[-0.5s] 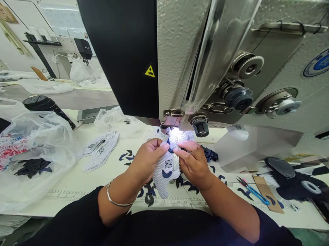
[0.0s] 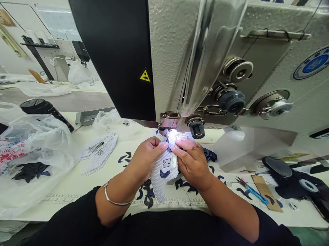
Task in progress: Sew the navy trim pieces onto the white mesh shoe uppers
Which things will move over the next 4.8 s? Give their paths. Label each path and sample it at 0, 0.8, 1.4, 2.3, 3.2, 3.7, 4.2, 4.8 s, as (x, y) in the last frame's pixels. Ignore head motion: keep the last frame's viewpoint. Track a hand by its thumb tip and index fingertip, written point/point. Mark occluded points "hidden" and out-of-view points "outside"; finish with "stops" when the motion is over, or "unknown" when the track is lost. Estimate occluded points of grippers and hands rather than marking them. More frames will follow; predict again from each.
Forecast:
white mesh shoe upper with navy trim: (166, 166) (165, 163) (166, 163) (163, 161) (162, 157) (161, 150) (164, 151) (163, 153)
curved navy trim piece: (168, 146) (169, 145) (169, 144) (169, 141) (168, 138) (171, 135) stops
left hand: (170, 143)/(162, 148) (171, 141)/(162, 145) (170, 142)/(163, 145) (169, 147)/(167, 148) (160, 147)/(157, 147) (147, 136)/(147, 135) (151, 142)/(153, 143) (158, 137)/(159, 138)
right hand: (179, 154)/(172, 149) (178, 153)/(172, 147) (179, 152)/(171, 147) (176, 148)/(170, 141) (176, 147)/(170, 140) (171, 153)/(169, 140) (175, 149)/(170, 139) (174, 151)/(170, 139)

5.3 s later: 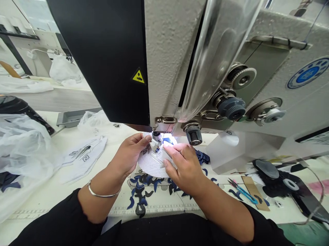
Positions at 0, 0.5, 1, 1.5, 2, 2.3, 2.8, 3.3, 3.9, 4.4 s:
white mesh shoe upper with navy trim: (156, 159) (156, 158) (154, 156) (141, 159) (141, 160) (140, 161) (146, 162) (146, 163) (151, 159) (162, 156)
curved navy trim piece: hidden hidden hidden hidden hidden hidden hidden hidden (176, 171) (182, 153)
left hand: (152, 137)/(150, 143) (153, 139)/(152, 145) (151, 152)/(146, 151) (150, 149)/(143, 154) (148, 152)/(142, 157) (147, 154)/(141, 159) (151, 157)/(147, 162) (151, 158)/(146, 162) (148, 159)/(144, 164) (160, 151)/(156, 155)
right hand: (167, 160)/(163, 146) (167, 160)/(163, 146) (179, 150)/(175, 142) (193, 148)/(192, 147) (191, 145)/(188, 143) (187, 152)/(182, 148) (182, 152)/(182, 152) (176, 178)/(179, 175) (176, 179)/(179, 176) (184, 156)/(180, 153)

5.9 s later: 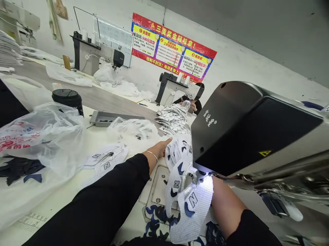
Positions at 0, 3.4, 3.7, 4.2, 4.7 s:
white mesh shoe upper with navy trim: (193, 205) (193, 205) (193, 205) (195, 205) (199, 209)
curved navy trim piece: hidden hidden hidden (219, 199) (205, 192)

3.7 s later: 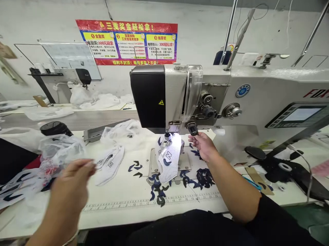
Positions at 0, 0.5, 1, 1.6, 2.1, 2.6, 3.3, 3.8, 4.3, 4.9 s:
white mesh shoe upper with navy trim: (169, 157) (170, 159) (173, 160) (174, 160) (174, 160) (172, 159) (166, 156) (166, 156) (166, 157) (173, 147)
curved navy trim piece: hidden (179, 147) (175, 149) (175, 148) (174, 148) (175, 147) (172, 142) (173, 142) (173, 142) (176, 141)
left hand: (108, 159)/(105, 159) (172, 145)/(168, 148) (172, 148)/(170, 151) (171, 148)/(170, 151) (171, 148)/(170, 151) (173, 147)/(170, 152) (175, 142)/(172, 142) (176, 142)/(173, 143) (174, 143)/(172, 143) (176, 153)/(176, 145)
right hand: (193, 134)/(194, 135) (182, 144)/(181, 146) (178, 145)/(182, 148) (178, 144)/(182, 148) (179, 144)/(184, 148) (177, 145)/(183, 149) (181, 150)/(173, 145) (181, 149)/(174, 144) (181, 149)/(175, 144) (183, 148)/(179, 142)

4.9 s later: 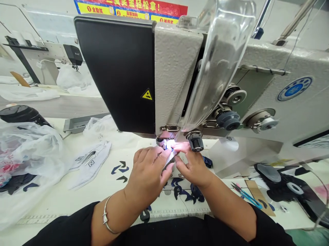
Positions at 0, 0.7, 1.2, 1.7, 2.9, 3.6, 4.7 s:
white mesh shoe upper with navy trim: (166, 154) (167, 153) (168, 151) (170, 149) (171, 147) (170, 150) (164, 138)
white mesh shoe upper: (90, 163) (90, 163) (90, 163) (90, 163) (90, 163) (90, 163) (96, 155)
curved navy trim piece: (171, 148) (166, 147) (166, 146) (167, 146) (169, 144) (165, 142) hidden
left hand: (169, 164)/(169, 153) (163, 161)/(170, 152) (163, 159)/(169, 153) (162, 160)/(168, 153) (160, 157)/(165, 152) (154, 158)/(157, 153) (100, 159)/(93, 156)
right hand: (178, 157)/(173, 150) (180, 155)/(173, 150) (181, 156)/(172, 151) (180, 158)/(171, 154) (170, 164)/(166, 154) (171, 158)/(167, 150) (169, 149)/(172, 147)

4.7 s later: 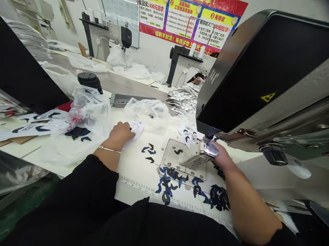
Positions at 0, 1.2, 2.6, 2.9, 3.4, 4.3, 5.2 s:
white mesh shoe upper: (134, 130) (218, 188) (205, 161) (207, 160) (220, 159) stops
curved navy trim piece: hidden hidden hidden (176, 142) (210, 177) hidden hidden
curved navy trim piece: hidden hidden hidden hidden hidden (177, 152) (210, 186)
left hand: (134, 135)/(129, 129) (194, 159)/(188, 150) (180, 152)/(179, 149) (177, 145)/(175, 145) (208, 178)/(208, 179) (176, 153)/(176, 152) (203, 191)/(209, 194)
right hand: (200, 147)/(201, 146) (238, 178)/(230, 170) (232, 162)/(232, 161) (243, 164)/(240, 166) (213, 182)/(212, 182) (200, 201)/(200, 205) (215, 191)/(216, 196)

